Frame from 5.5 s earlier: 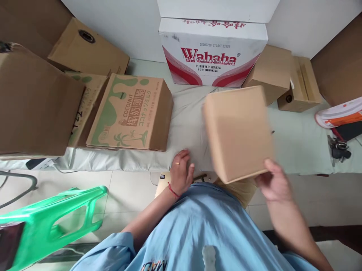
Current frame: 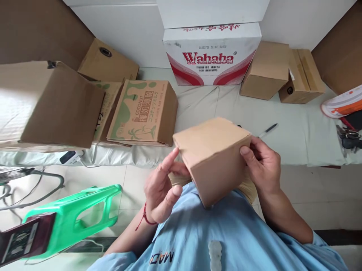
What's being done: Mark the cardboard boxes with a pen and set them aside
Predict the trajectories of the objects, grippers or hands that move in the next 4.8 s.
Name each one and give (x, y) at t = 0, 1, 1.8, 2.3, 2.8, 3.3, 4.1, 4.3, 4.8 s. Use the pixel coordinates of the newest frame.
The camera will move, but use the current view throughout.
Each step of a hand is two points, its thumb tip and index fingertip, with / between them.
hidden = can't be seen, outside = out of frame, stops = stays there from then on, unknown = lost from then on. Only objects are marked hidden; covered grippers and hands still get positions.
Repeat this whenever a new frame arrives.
plain brown cardboard box: (213, 158) (197, 141) (192, 133) (196, 125) (194, 120) (194, 121) stops
clear pen with black grip: (268, 130) (268, 130) (268, 130) (268, 131) (315, 128) (272, 127) (258, 125) (250, 130) (268, 124)
left hand: (178, 187)/(172, 148) (156, 193)/(171, 148) unknown
right hand: (240, 146)/(239, 136) (241, 158)/(227, 148) (220, 129)/(217, 118) (273, 133)/(267, 128) (297, 130)/(304, 132) (246, 135)/(244, 137) (232, 133)/(232, 135) (226, 138)/(227, 140) (248, 128)/(247, 135)

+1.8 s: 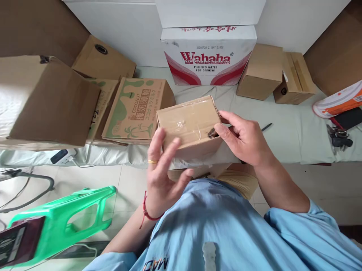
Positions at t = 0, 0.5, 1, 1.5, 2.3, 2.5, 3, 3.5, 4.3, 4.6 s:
plain brown cardboard box: (190, 129) (194, 122) (192, 117) (192, 118) (191, 120) (191, 120) (191, 121) (191, 121) (191, 106) (202, 96)
clear pen with black grip: (265, 127) (264, 131) (308, 128) (267, 128) (254, 126) (247, 130) (264, 124) (300, 117) (277, 140) (277, 140)
black smartphone: (238, 135) (238, 135) (238, 135) (238, 135) (238, 135) (238, 135) (238, 135) (238, 135) (234, 144) (236, 142)
right hand: (217, 126)/(214, 116) (268, 132)/(263, 128) (291, 128)/(298, 130) (242, 131)/(241, 133) (229, 130)/(229, 131) (223, 134)/(224, 136) (245, 125)/(244, 131) (279, 117)/(280, 124) (234, 154)/(246, 141) (238, 154)/(248, 142)

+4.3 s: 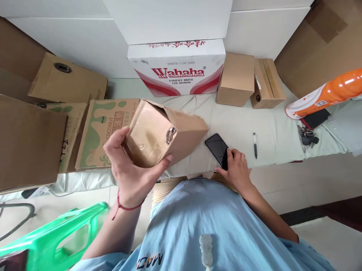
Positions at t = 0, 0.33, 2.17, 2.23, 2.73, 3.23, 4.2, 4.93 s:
plain brown cardboard box: (164, 133) (177, 117) (178, 128) (176, 126) (177, 124) (107, 121) (73, 127) (73, 127)
black smartphone: (219, 151) (220, 149) (233, 136) (232, 139) (226, 145) (227, 145) (221, 150) (222, 155)
left hand: (169, 153)/(132, 125) (197, 137)/(161, 115) (181, 161)/(158, 143) (184, 162)/(150, 143) (179, 148)/(150, 133) (109, 163)/(93, 143) (179, 158)/(179, 154) (182, 158)/(182, 152)
right hand: (218, 163)/(228, 148) (222, 161)/(231, 149) (225, 147)/(243, 132) (225, 149)/(241, 136) (223, 154)/(235, 142) (223, 155)/(235, 142) (223, 148)/(237, 136) (233, 86)/(249, 81)

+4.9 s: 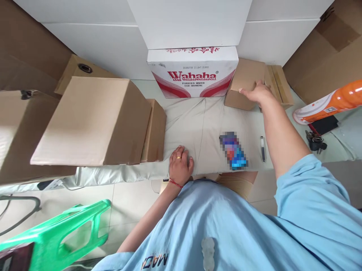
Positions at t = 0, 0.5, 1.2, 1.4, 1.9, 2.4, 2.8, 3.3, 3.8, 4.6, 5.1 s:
plain brown cardboard box: (245, 84) (244, 93) (254, 92) (211, 118) (201, 145) (199, 142) (213, 138) (189, 135) (193, 134) (189, 139) (191, 138)
left hand: (190, 158)/(190, 152) (190, 156)/(189, 152) (229, 124)/(225, 108) (192, 141)/(181, 131) (179, 169)/(174, 156) (178, 164)/(170, 146) (186, 171)/(186, 163) (170, 168)/(169, 135) (161, 159)/(167, 138) (162, 154)/(164, 145) (148, 168)/(158, 154)
right hand: (242, 91)/(258, 86) (256, 91)/(254, 100) (258, 118)/(248, 114) (224, 146)/(218, 132) (223, 165)/(216, 139) (217, 159)/(217, 152) (222, 151)/(215, 146) (228, 143)/(218, 151) (231, 150)/(219, 148) (203, 185)/(198, 161) (221, 171)/(225, 145)

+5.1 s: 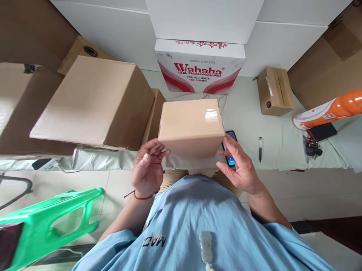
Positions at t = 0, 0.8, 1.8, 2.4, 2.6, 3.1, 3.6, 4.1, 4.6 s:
plain brown cardboard box: (191, 128) (207, 135) (194, 140) (202, 145) (204, 148) stops
clear pen with black grip: (260, 149) (260, 149) (260, 149) (260, 149) (260, 149) (260, 144) (279, 145) (269, 126) (253, 125)
left hand: (146, 154)/(157, 142) (170, 158)/(181, 146) (162, 138)/(171, 141) (189, 175)/(171, 135) (193, 168)/(179, 137) (212, 175)/(219, 161) (218, 169)/(222, 149) stops

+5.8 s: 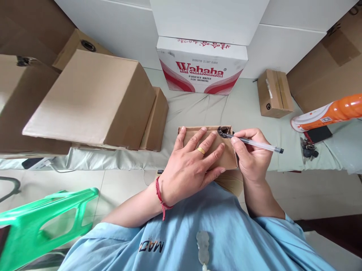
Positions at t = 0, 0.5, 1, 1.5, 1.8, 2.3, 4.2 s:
plain brown cardboard box: (207, 148) (206, 149) (207, 148) (204, 148) (202, 144) (205, 108) hidden
clear pen with black grip: (255, 143) (250, 145) (262, 148) (253, 147) (257, 145) stops
black smartphone: (237, 151) (237, 151) (237, 151) (237, 151) (237, 150) (236, 146) (239, 143)
left hand: (221, 168)/(224, 147) (222, 167)/(224, 146) (221, 168)/(224, 147) (211, 169)/(220, 149) (197, 165)/(202, 133) (199, 129)/(205, 111) unknown
right hand: (233, 137)/(235, 137) (232, 137)/(231, 137) (246, 138)/(245, 139) (255, 148)/(253, 143) (238, 154)/(249, 145) (226, 155)/(239, 147) (224, 152)/(238, 140)

